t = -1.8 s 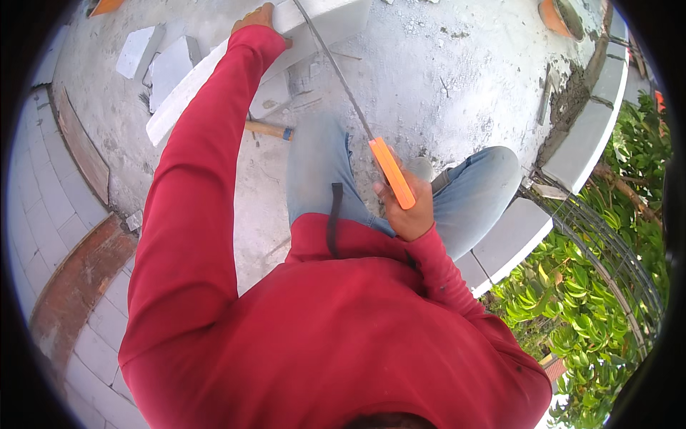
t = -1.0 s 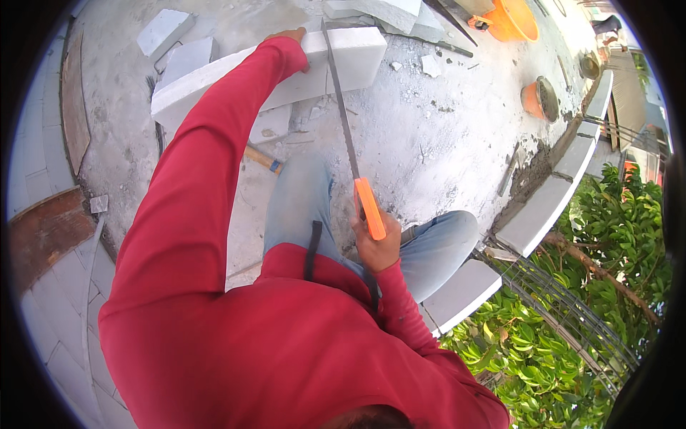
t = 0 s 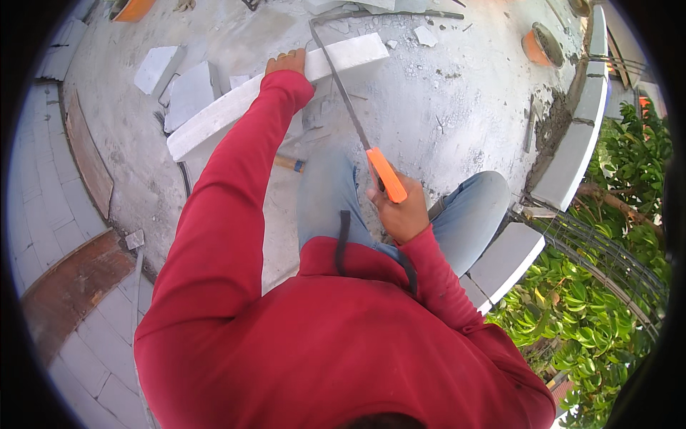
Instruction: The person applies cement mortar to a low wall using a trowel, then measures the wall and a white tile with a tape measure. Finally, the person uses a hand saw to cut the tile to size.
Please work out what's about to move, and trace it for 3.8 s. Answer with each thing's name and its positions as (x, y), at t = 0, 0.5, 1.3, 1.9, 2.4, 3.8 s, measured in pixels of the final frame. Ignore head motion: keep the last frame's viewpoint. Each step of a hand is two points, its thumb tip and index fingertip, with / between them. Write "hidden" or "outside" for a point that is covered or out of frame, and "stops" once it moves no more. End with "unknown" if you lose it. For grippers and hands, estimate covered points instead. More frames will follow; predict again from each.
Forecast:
hand saw with orange handle: (359, 131) (349, 101) (364, 135) (349, 81) (351, 104) (362, 137)
large white concrete block: (273, 88) (281, 94) (276, 93) (291, 85) (286, 86) (273, 79)
left hand: (313, 87)/(304, 59) (316, 88)/(307, 63) (308, 87)/(297, 61) (318, 80)/(307, 55) (310, 83)/(298, 56) (303, 65)/(294, 40)
right hand: (368, 179)/(372, 158) (360, 149)/(367, 132) (373, 187)/(376, 159) (358, 129)/(368, 109) (359, 153)/(365, 128) (372, 183)/(377, 171)

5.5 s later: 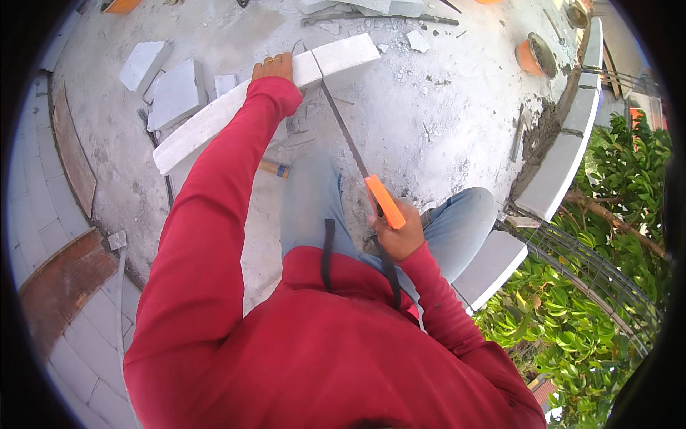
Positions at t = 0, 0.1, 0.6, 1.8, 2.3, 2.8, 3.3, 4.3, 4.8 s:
hand saw with orange handle: (356, 157) (347, 140) (340, 104) (355, 158) (339, 114) (339, 103) (350, 117) (354, 167) (354, 149)
left hand: (297, 90)/(287, 66) (296, 91)/(287, 66) (309, 89)/(300, 65) (296, 82)/(287, 55) (299, 71)/(290, 41) (305, 67)/(295, 38) (304, 78)/(299, 51) (297, 71)/(289, 45) (298, 74)/(287, 46)
right hand: (365, 205)/(370, 193) (358, 198)/(364, 170) (348, 143)/(357, 145) (368, 214)/(373, 208) (346, 154)/(351, 153) (341, 139)/(346, 140) (360, 156)/(366, 155) (362, 206)/(366, 202) (363, 194)/(365, 179)

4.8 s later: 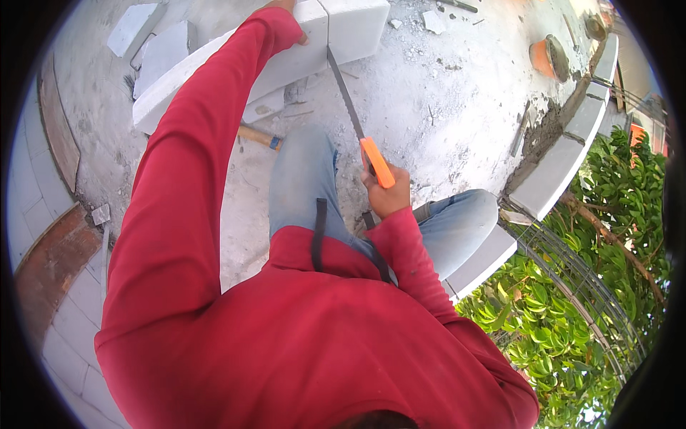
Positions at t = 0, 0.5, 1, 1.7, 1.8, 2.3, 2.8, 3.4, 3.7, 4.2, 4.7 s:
hand saw with orange handle: (357, 127) (351, 100) (347, 96) (353, 132) (347, 99) (352, 111) (355, 113) (372, 156) (362, 133) (397, 159) (354, 138)
large white concrete block: (266, 59) (279, 58) (287, 62) (266, 66) (274, 64) (272, 64) (267, 66) (268, 71) (253, 77) (261, 94) (256, 89)
left hand: (303, 40)/(292, 10) (313, 51)/(305, 16) (307, 51)/(300, 16) (295, 47)/(286, 14) (304, 49)/(294, 15) (308, 40)/(294, 8) (293, 35)/(279, 9) (288, 43)/(277, 16) (281, 37)/(266, 12) (293, 77)/(293, 38) (279, 76)/(267, 39)
right hand: (363, 175)/(367, 159) (354, 143)/(361, 130) (351, 134)/(353, 123) (359, 179)/(366, 153) (348, 136)/(356, 117) (357, 156)/(366, 132) (364, 160)/(369, 145) (382, 203)/(390, 181) (375, 182)/(380, 172) (406, 220)/(410, 205) (364, 206)/(372, 178)

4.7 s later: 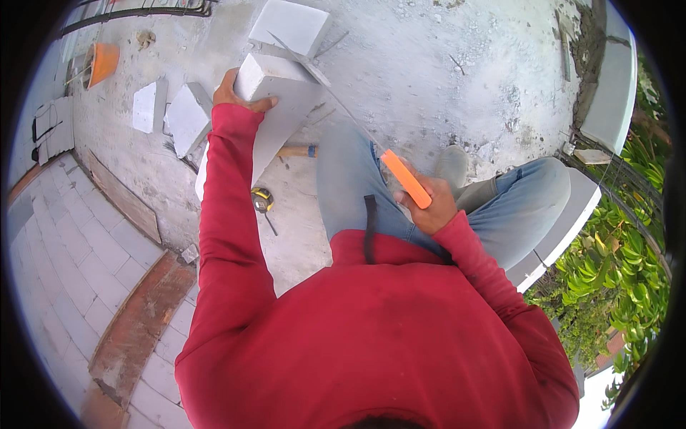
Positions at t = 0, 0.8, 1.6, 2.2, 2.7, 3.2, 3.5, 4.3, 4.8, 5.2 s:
hand saw with orange handle: (362, 129) (371, 119) (364, 85) stops
large white concrete block: (259, 120) (258, 124) (267, 114) (259, 123) (475, 50) outside outside (571, 277) (550, 268) (546, 269)
left hand: (273, 100)/(246, 73) (267, 104)/(234, 84) (274, 107)/(241, 85) (237, 109)/(181, 102) unknown
right hand: (398, 195)/(399, 161) (405, 179)/(405, 143) (441, 109)/(431, 74) (441, 83)/(444, 48) (521, 30)/outside (585, 91)/(595, 15) unknown

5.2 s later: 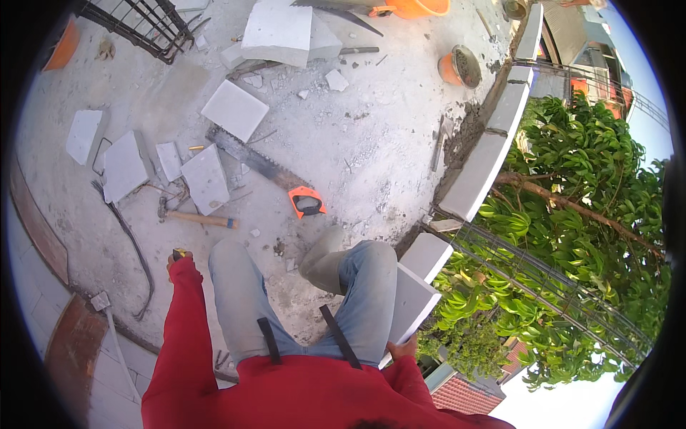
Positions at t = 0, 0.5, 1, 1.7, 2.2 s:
large white concrete block: (409, 302) (421, 310) (506, 222) (518, 133) (527, 103)
yellow and black tape measure: (179, 255) (197, 222) (294, 111) outside outside
left hand: (188, 256)/(179, 256) (180, 201)/(198, 203) (288, 61)/(304, 95) outside outside
right hand: (384, 340)/(405, 332) (409, 350)/(429, 340) (499, 253)/(511, 254) (519, 152)/(522, 167) (533, 114)/(536, 131)

